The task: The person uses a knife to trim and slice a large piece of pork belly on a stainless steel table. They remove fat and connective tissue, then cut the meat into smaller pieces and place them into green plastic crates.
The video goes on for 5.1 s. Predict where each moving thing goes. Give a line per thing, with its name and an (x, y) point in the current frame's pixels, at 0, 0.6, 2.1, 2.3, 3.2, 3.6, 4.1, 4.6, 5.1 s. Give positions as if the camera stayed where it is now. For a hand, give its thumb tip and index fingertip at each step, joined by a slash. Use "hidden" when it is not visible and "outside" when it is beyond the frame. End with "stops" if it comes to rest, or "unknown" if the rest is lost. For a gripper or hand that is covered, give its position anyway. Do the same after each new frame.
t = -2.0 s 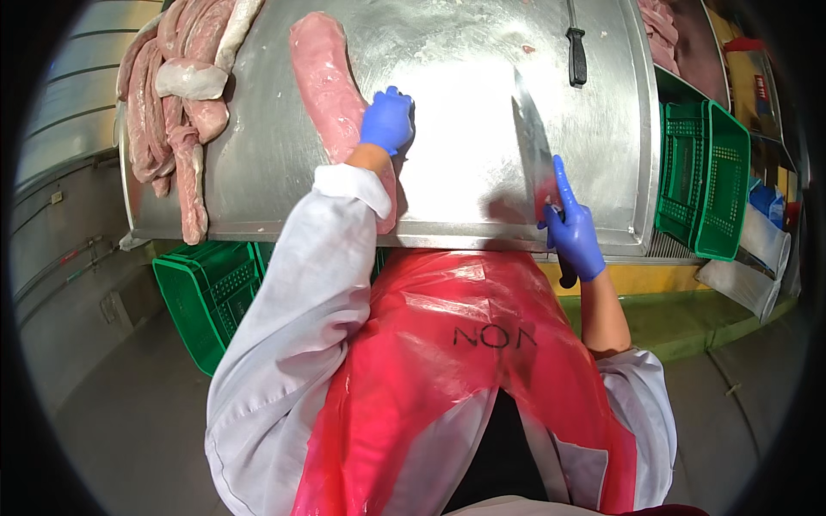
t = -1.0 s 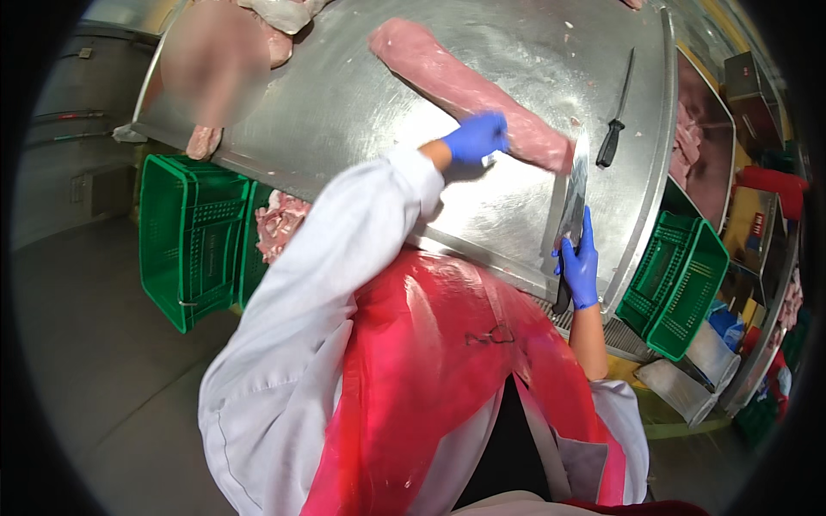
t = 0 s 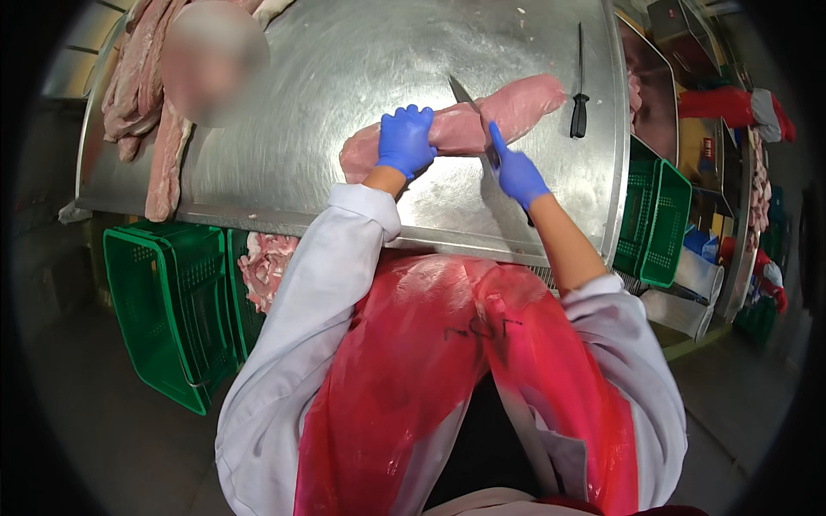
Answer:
large black-handled knife: (488, 139) (534, 236) (619, 235) (614, 219) (546, 186) (551, 166) (578, 171) (609, 205) (556, 140)
trimmed pink pork loin: (452, 129) (416, 176) hidden hidden hidden hidden hidden hidden hidden
short pink pork portion: hidden (507, 106) (711, 99) (725, 84) hidden hidden hidden hidden hidden
long pork loin with fat layer: (168, 157) (168, 157) (168, 157) (168, 157) (172, 117) (187, 148) (394, 135) (484, 131) (484, 132)
left hand: (428, 143)/(426, 119) (387, 176)/(385, 152) (689, 62)/(691, 59) (644, 66)/(639, 48) (193, 127)/(168, 116) (231, 144)/(202, 130) (415, 147)/(415, 100) (527, 118)/(515, 106) (508, 114)/(496, 115)
right hand: (498, 160)/(494, 117) (537, 269)/(550, 231) (604, 258)/(622, 241) (596, 244)/(615, 226) (537, 216)/(557, 188) (538, 203)/(561, 174) (568, 196)/(591, 167) (598, 221)/(621, 200) (552, 154)/(568, 121)

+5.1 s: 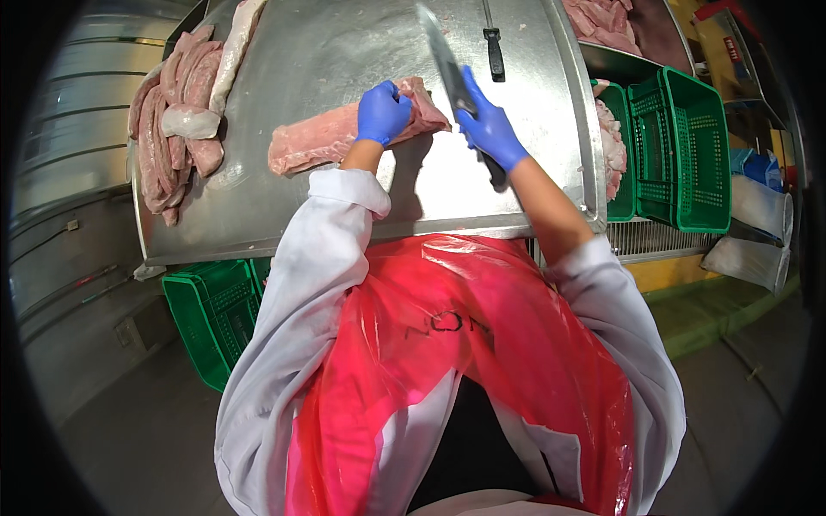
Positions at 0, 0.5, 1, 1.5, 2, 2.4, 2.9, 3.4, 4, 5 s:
large black-handled knife: (460, 97) (446, 118) (420, 110) (439, 138) (436, 113) (409, 128) (408, 138) (370, 115) (354, 156) (317, 187)
long pork loin with fat layer: (359, 129) (354, 130) (348, 128) (346, 128) (352, 134) (343, 135) (336, 133) stops
long ridged strip of pork trimming: hidden hidden hidden hidden hidden hidden (418, 85) (415, 87) (393, 90) (348, 86)
left hand: (405, 95)/(396, 101) (404, 92)/(395, 97) (398, 89)/(390, 92) (382, 86)/(378, 90) (384, 143)/(377, 115) (396, 118)/(385, 112) (415, 90)/(403, 85) (420, 84)/(407, 75) (402, 85)/(382, 75) (248, 84)/(234, 69)
right hand: (460, 113)/(467, 69) (459, 129)/(436, 94) (430, 120)/(405, 81) (445, 148)/(426, 113) (445, 132)/(442, 91) (419, 151)/(411, 112) (422, 174)/(423, 152) (370, 131)/(373, 122) (356, 178)/(364, 140) (324, 204)/(321, 173)

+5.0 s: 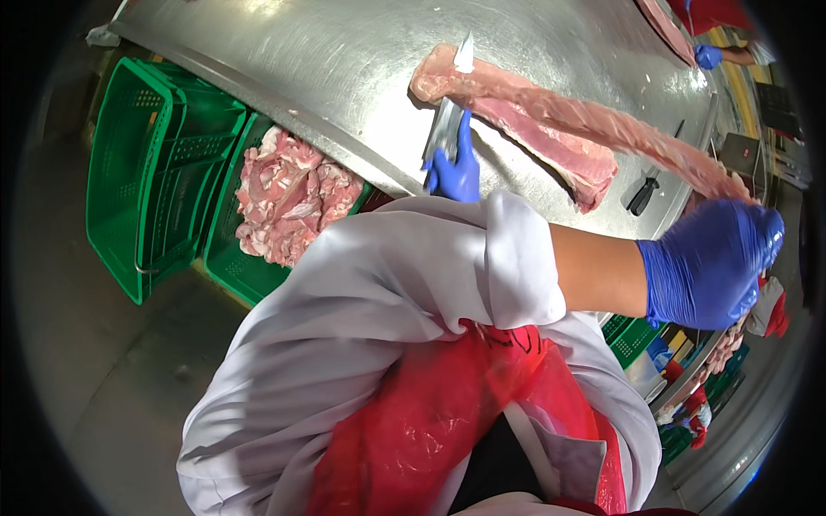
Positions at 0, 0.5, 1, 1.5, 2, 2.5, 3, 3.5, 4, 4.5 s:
large black-handled knife: (447, 126) (523, 167) (584, 207) (606, 290) (585, 321) (600, 248) (559, 195) (532, 208) (540, 168) (560, 172)
long pork loin with fat layer: (523, 123) (523, 123) (523, 123) (535, 116) (545, 145) (523, 141) (512, 133) (530, 143) (526, 137) (512, 130)
long ridged strip of pork trimming: (600, 123) outside (293, 164) hidden hidden hidden hidden hidden hidden hidden
right hand: (440, 152)/(460, 117) (397, 138)/(405, 104) (574, 230)/(596, 199) (588, 305)/(618, 290) (574, 328)/(598, 321) (587, 266)/(612, 247) (552, 216)/(573, 183) (525, 220)/(551, 189) (547, 157)/(578, 137) (556, 177)/(587, 158)

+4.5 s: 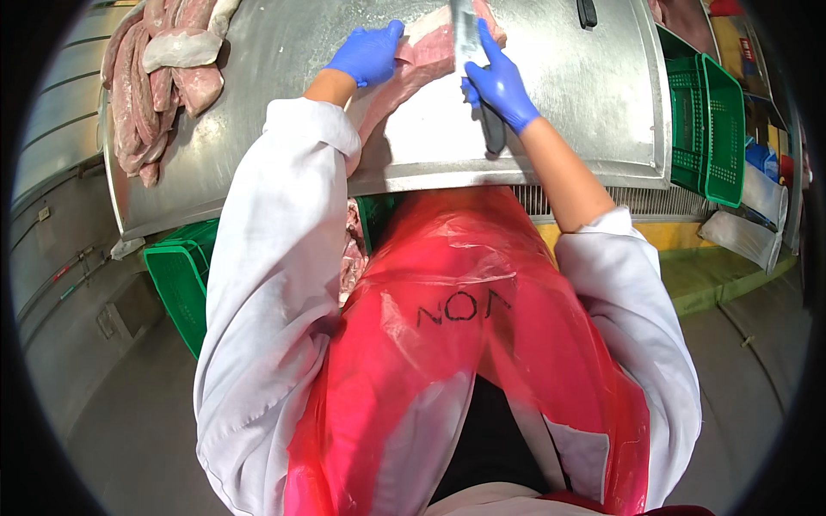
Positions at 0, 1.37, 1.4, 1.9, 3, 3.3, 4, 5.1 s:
large black-handled knife: (470, 58) (399, 128) (397, 113) (382, 126) (352, 157) (310, 182) (553, 124) (494, 63)
long pork loin with fat layer: (407, 67) (391, 76) stops
thin strip of pork fat: (408, 49) (365, 64) (370, 61) (334, 86) (268, 114) (294, 71) (468, 91) (484, 106)
left hand: (397, 60)/(398, 33) (365, 1)/outside outside (290, 1)/outside (187, 17)/(196, 13) (170, 13)/(174, 5) (444, 150)/(432, 142) (309, 276)/(278, 279)
right hand: (468, 66)/(481, 23) (403, 136)/(399, 92) (402, 124)/(398, 81) (391, 139)/(378, 99) (367, 167)/(346, 128) (343, 197)/(309, 167) (579, 151)/(564, 110) (502, 90)/(500, 47)

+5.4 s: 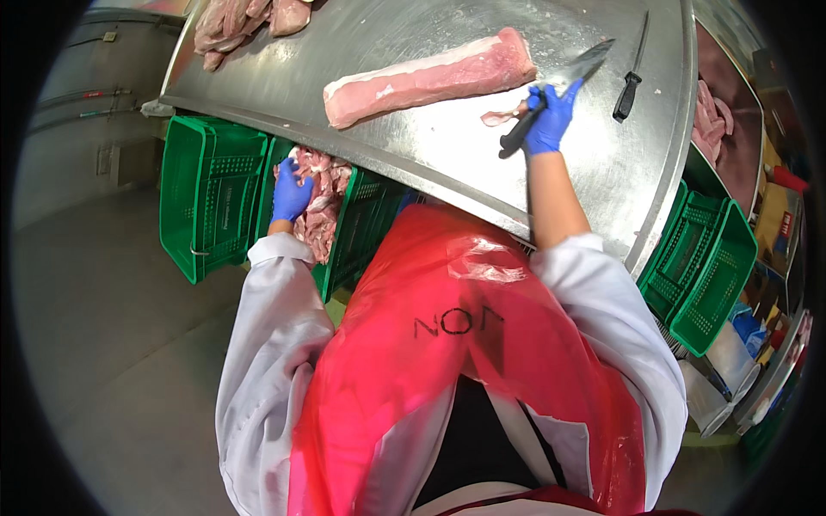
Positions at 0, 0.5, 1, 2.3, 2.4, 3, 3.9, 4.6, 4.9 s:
large black-handled knife: (552, 97) (705, 203) (549, 48) (604, 129) (598, 123) (544, 73) (516, 116) (482, 116) (472, 111)
long pork loin with fat layer: (430, 77) (436, 77) (462, 99) (484, 101) (487, 101) (479, 101) (471, 98) (465, 101) (465, 101)
thin strip of pork fat: (514, 111) (683, 210) hidden hidden hidden hidden hidden hidden hidden
left hand: (309, 176)/(291, 157) (441, 95)/(431, 57) (463, 125)/(458, 86) (546, 84)/(524, 65) (537, 74)/(518, 64) (522, 68)/(507, 67) (515, 45)/(504, 51) (508, 43)/(502, 48) (514, 32)/(515, 37)
right hand: (545, 88)/(576, 77) (696, 210)/(718, 194) (558, 65)/(551, 29) (598, 144)/(621, 112) (588, 132)/(613, 101) (541, 78)/(556, 52) (516, 128)/(526, 90) (477, 122)/(503, 95) (467, 116)/(494, 90)

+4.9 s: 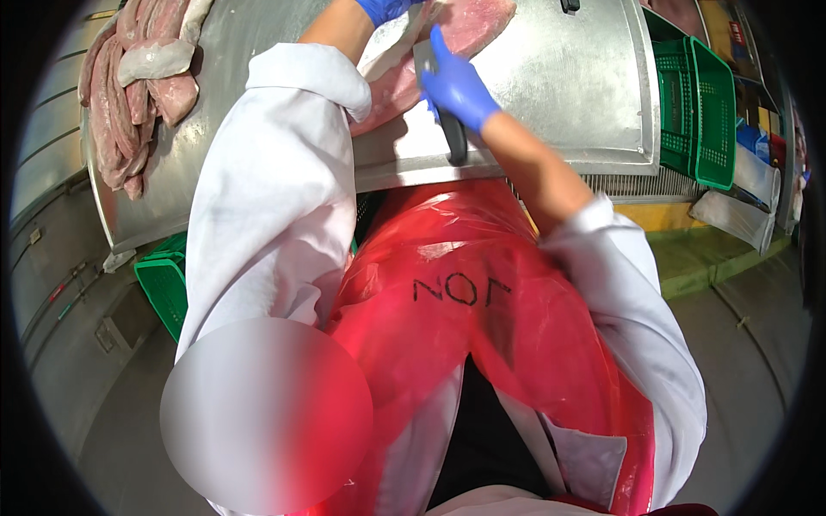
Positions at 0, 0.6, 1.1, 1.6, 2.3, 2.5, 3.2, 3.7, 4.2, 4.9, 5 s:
large black-handled knife: (429, 75) (408, 87) (396, 129) (370, 134) (348, 163) (324, 159) outside (511, 36) (524, 36) (545, 45) (505, 25)
long pork loin with fat layer: (407, 71) (407, 71) (407, 71) (407, 71) (407, 71) (407, 71) (393, 77) (428, 75) (446, 74) stops
thin pink strip of pork membrane: (421, 18) (377, 43) (318, 76) (243, 132) (185, 200) (115, 234) hidden hidden hidden hidden hidden
left hand: outside outside (226, 1)/(226, 3) (126, 89)/(127, 95) (58, 278)/(57, 274) (76, 365)/(74, 356) (272, 189)/(255, 182) (429, 29)/(409, 24) (462, 19)/(450, 26) (452, 21)/(444, 22) (454, 20)/(446, 21)
right hand: (428, 84)/(437, 42) (409, 99)/(412, 56) (404, 143)/(395, 95) (377, 143)/(365, 97) (359, 166)/(333, 137) (312, 162)/(280, 141) (475, 17)/outside (510, 44)/(525, 8) (525, 54)/(535, 16) (557, 49)/(512, 19) (529, 37)/(487, 7)

